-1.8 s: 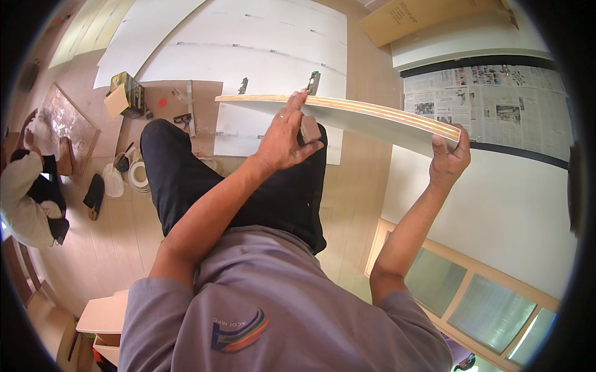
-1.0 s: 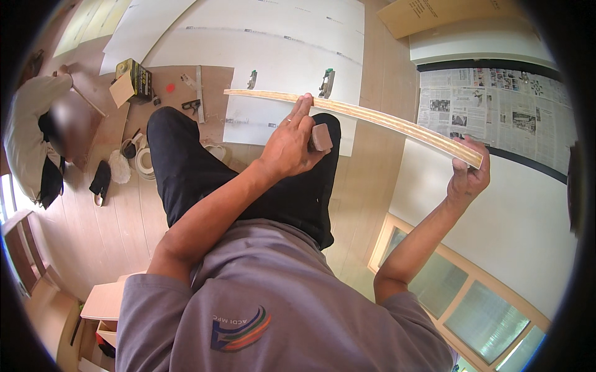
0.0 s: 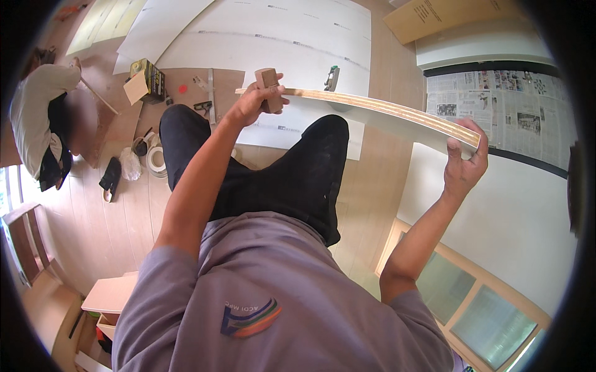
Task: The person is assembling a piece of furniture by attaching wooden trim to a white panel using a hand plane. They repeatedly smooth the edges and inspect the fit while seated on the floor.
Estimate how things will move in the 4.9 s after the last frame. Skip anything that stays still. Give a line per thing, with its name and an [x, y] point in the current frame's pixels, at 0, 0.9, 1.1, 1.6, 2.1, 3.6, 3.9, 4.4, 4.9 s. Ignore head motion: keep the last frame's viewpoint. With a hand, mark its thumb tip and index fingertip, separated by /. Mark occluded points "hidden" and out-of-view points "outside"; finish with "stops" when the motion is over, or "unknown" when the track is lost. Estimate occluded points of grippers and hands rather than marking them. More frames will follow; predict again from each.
white laminated plywood panel: [356, 109] [397, 100] [335, 110] [233, 58] [203, 44] [165, 78] [151, 80] [161, 81] [161, 80]
small wooden hand plane: [269, 90] outside [359, 7] outside outside [50, 98] [35, 123] [27, 139] [44, 118]
left hand: [283, 88]/[286, 85] outside [409, 77]/[320, 49] [406, 30]/[325, 8] [392, 14]/outside [68, 104]/[44, 77] [52, 122]/[33, 104] [34, 140]/[29, 112] [24, 130]/[41, 83]
right hand: [447, 136]/[465, 124] [539, 216]/[535, 195] [503, 184]/[499, 162] [495, 122]/[489, 110] [382, 24]/outside [116, 50]/[88, 11] [99, 64]/[66, 43] [78, 60]/[60, 36] unknown

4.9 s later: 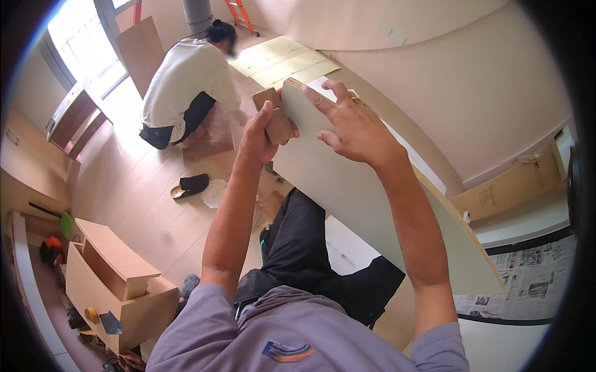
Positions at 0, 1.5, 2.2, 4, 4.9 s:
white laminated plywood panel: [377, 191] [377, 194] [380, 192] [382, 185] [386, 177]
small wooden hand plane: [274, 115] [244, 103] [287, 58] [308, 63] [311, 65]
left hand: [265, 102]/[285, 91] [242, 101]/[256, 85] [273, 71]/[290, 53] [303, 60]/[310, 54] [307, 60]/[310, 56]
right hand: [326, 132]/[310, 89] [394, 185]/[393, 143] [400, 161]/[398, 129] [394, 155]/[402, 130] [339, 104]/[354, 96]

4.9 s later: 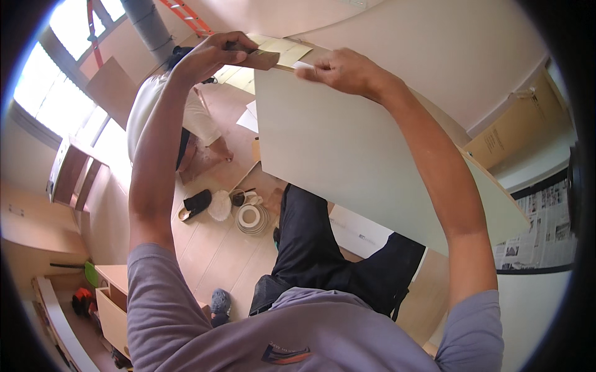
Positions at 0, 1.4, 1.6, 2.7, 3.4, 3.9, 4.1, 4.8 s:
white laminated plywood panel: [372, 152] [360, 150] [363, 154] [376, 162] [371, 169] stops
small wooden hand plane: [257, 59] [261, 67] [291, 70] [202, 124] [199, 160] [208, 157] [197, 146] [303, 64]
left hand: [249, 55]/[255, 49] [256, 67]/[264, 60] [284, 74]/[289, 66] [176, 154]/[195, 121] [167, 175]/[183, 146] [185, 165]/[198, 146] [175, 151]/[185, 133] [300, 73]/[315, 46]
right hand: [295, 89]/[315, 74] [273, 69]/[288, 68] [285, 44]/[290, 65] [333, 100]/[304, 83] [324, 114]/[300, 96] [328, 118]/[302, 95] [336, 123]/[310, 93] [356, 126]/[346, 87]

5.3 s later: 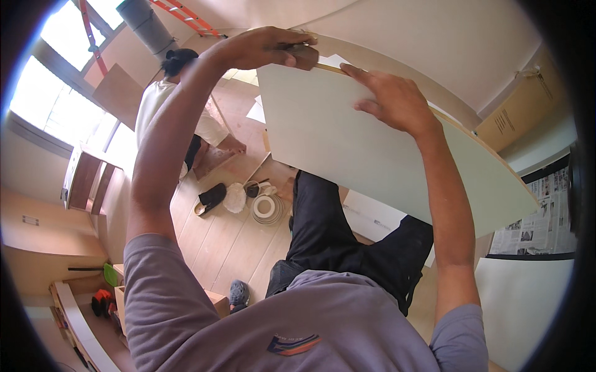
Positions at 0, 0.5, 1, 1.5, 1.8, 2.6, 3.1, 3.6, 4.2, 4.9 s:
white laminated plywood panel: [377, 149] [377, 140] [381, 146] [389, 144] [381, 140] [384, 140] [390, 145] [387, 136] [420, 152] [398, 146]
small wooden hand plane: [300, 57] [253, 43] [318, 60] [186, 68] [296, 47] [285, 46] [196, 64] [285, 31] [321, 30] [371, 41]
left hand: [294, 65]/[311, 41] [249, 53]/[259, 31] [308, 69]/[329, 45] [188, 74]/[195, 55] [288, 55]/[300, 32] [277, 56]/[289, 31] [204, 70]/[210, 55] [281, 8]/[301, 19] [328, 14]/[330, 11] [351, 25]/[376, 25]
right hand: [361, 103]/[348, 67] [365, 105]/[351, 66] [367, 109]/[350, 69] [373, 107]/[361, 69] [369, 104]/[355, 67] [374, 108]/[358, 66] [379, 106]/[367, 69] [378, 105]/[365, 68] [347, 82]/[378, 37] [375, 79]/[378, 37]

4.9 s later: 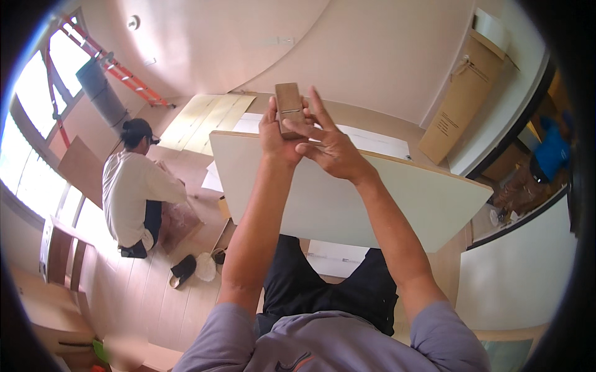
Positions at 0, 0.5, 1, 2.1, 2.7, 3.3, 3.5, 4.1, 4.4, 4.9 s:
white laminated plywood panel: [333, 193] [333, 193] [363, 216] [366, 205] [375, 203] [358, 203] [355, 199] [336, 196] [328, 193] [329, 192]
small wooden hand plane: [290, 111] [310, 130] [224, 108] [237, 136] [231, 136] [232, 140] [242, 141] [266, 141] [207, 109] [247, 123]
left hand: [270, 100]/[292, 93] [286, 109]/[313, 105] [205, 98]/[229, 84] [233, 118]/[242, 117] [226, 118]/[234, 117] [232, 122]/[235, 115] [238, 128]/[236, 118] [271, 137]/[258, 136] [212, 111]/[216, 93] [252, 127]/[256, 110]
right hand: [295, 151]/[291, 110] [316, 123]/[307, 114] [283, 182]/[289, 135] [404, 176]/[407, 155] [484, 180]/[482, 174] [481, 175]/[480, 168] [485, 176]/[483, 175] [329, 165]/[325, 137] [311, 161]/[306, 138] [311, 151]/[309, 130]

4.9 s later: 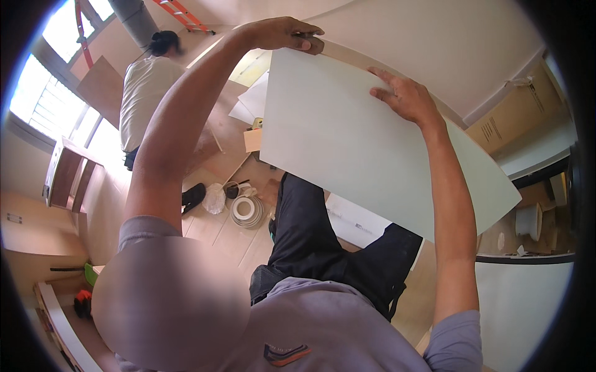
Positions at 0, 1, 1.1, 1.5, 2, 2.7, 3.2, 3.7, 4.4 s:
white laminated plywood panel: [374, 144] [372, 143] [371, 142] [381, 141] [368, 136] [367, 142] [368, 155] [367, 163] [379, 172]
small wooden hand plane: [307, 44] [325, 46] [319, 45] [243, 32] [249, 119] [261, 208] [273, 137] [252, 138] [246, 133]
left hand: [312, 48]/[320, 34] [335, 52]/[321, 40] [331, 53]/[318, 42] [270, 49]/[263, 45] [260, 162]/[258, 169] [269, 211]/[267, 207] [269, 139]/[268, 121] [252, 137]/[246, 127] [258, 146]/[254, 123]
right hand: [372, 91]/[373, 70] [369, 93]/[371, 71] [370, 95]/[372, 72] [380, 99]/[379, 75] [389, 100]/[389, 77] [386, 122]/[389, 88] [382, 147]/[383, 107] [379, 164]/[381, 122] [391, 172]/[389, 128]

